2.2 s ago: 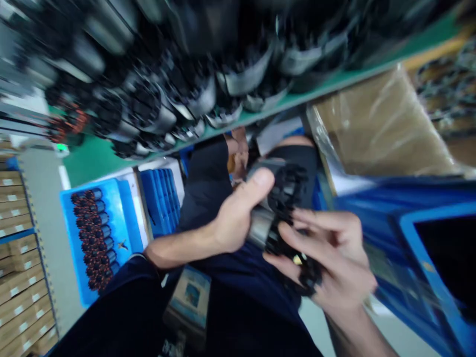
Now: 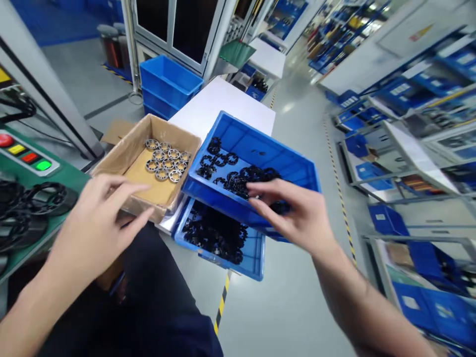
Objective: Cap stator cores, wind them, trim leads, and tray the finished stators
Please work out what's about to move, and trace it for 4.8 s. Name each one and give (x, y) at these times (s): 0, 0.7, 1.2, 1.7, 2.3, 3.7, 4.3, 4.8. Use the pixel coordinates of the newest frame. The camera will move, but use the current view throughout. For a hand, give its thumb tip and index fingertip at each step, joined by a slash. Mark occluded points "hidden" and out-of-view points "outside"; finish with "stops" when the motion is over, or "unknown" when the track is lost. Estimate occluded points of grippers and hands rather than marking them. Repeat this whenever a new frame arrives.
steel stator core: hidden hidden (149, 144) (48, 326) outside outside outside hidden
steel stator core: hidden hidden (158, 158) outside hidden hidden outside hidden
left hand: (154, 192)/(159, 177) (163, 169)/(160, 160) (163, 148)/(158, 145) outside/(107, 261) outside outside outside unknown
right hand: (244, 198)/(238, 187) (210, 186)/(205, 180) (227, 145)/(224, 142) outside/(59, 335) outside outside outside outside

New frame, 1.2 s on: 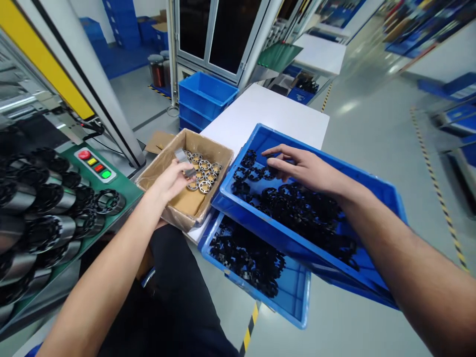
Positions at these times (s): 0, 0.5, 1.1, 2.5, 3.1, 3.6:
steel stator core: (183, 159) (100, 313) outside outside outside hidden
steel stator core: (190, 172) outside hidden hidden outside hidden
black plastic end cap: hidden (96, 347) outside outside outside hidden
left hand: (195, 162)/(190, 159) (54, 328)/(143, 266) outside/(18, 356) outside/(41, 341) outside/(41, 327) unknown
right hand: (263, 162)/(259, 158) outside/(109, 329) outside outside (66, 356)/(71, 345) outside

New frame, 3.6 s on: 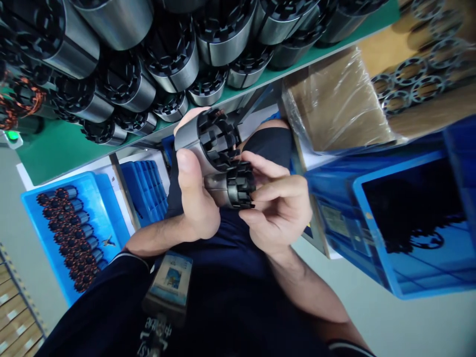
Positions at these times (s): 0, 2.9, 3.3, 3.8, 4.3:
steel stator core: hidden hidden (262, 183) (275, 162) (240, 157)
steel stator core: hidden hidden (255, 208) (275, 200) (235, 191)
black plastic end cap: hidden hidden hidden (257, 158) (225, 151)
black plastic end cap: hidden (359, 190) (431, 210) (308, 171) (265, 161)
black plastic end cap: hidden hidden hidden (309, 210) (276, 193)
right hand: (240, 214)/(251, 195) (347, 192)/(343, 182) (399, 201)/(420, 188) (273, 195)/(322, 170) (245, 189)/(295, 135)

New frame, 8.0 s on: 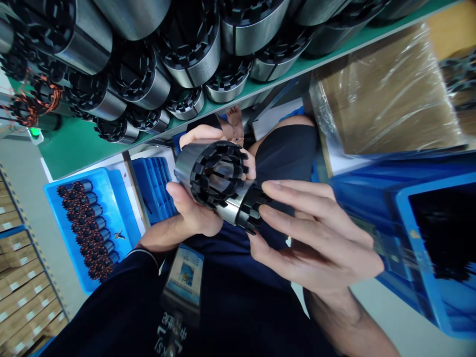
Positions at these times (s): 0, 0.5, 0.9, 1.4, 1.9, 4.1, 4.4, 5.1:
steel stator core: (205, 172) (213, 162) (219, 165) (228, 170) (217, 216) hidden hidden hidden
steel stator core: (234, 205) (229, 202) (229, 207) (229, 215) hidden hidden hidden hidden
black plastic end cap: (219, 174) (225, 163) (232, 166) (245, 172) (177, 214) hidden hidden hidden
left hand: (131, 196)/(249, 116) (173, 153)/(228, 130) (182, 154)/(247, 144) (209, 149)/(242, 143) unknown
right hand: (248, 220)/(266, 204) (252, 219)/(259, 198) (250, 224)/(249, 205) (276, 254)/(266, 203) (345, 213)/(326, 142) unknown

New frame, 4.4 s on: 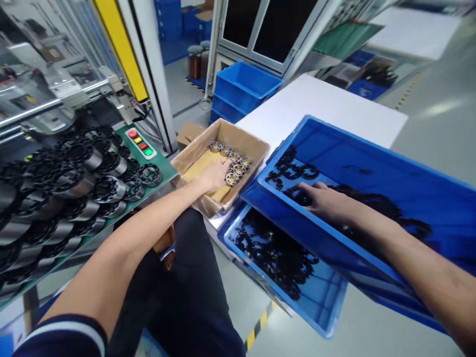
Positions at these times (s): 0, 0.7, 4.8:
black plastic end cap: hidden (313, 200) (121, 252)

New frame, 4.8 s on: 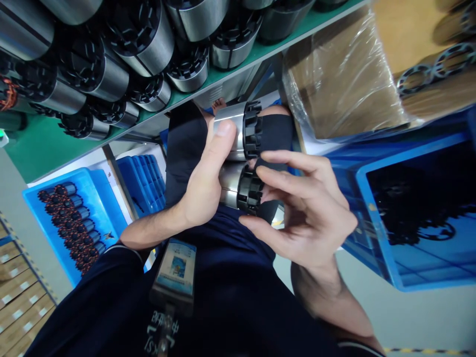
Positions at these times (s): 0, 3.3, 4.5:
steel stator core: (231, 132) (253, 165) (250, 166)
steel stator core: (230, 185) (250, 204) (238, 204)
black plastic end cap: (253, 130) (232, 160) (233, 157)
left hand: (230, 113)/(245, 137) (258, 189)/(267, 135) (247, 174)/(263, 146)

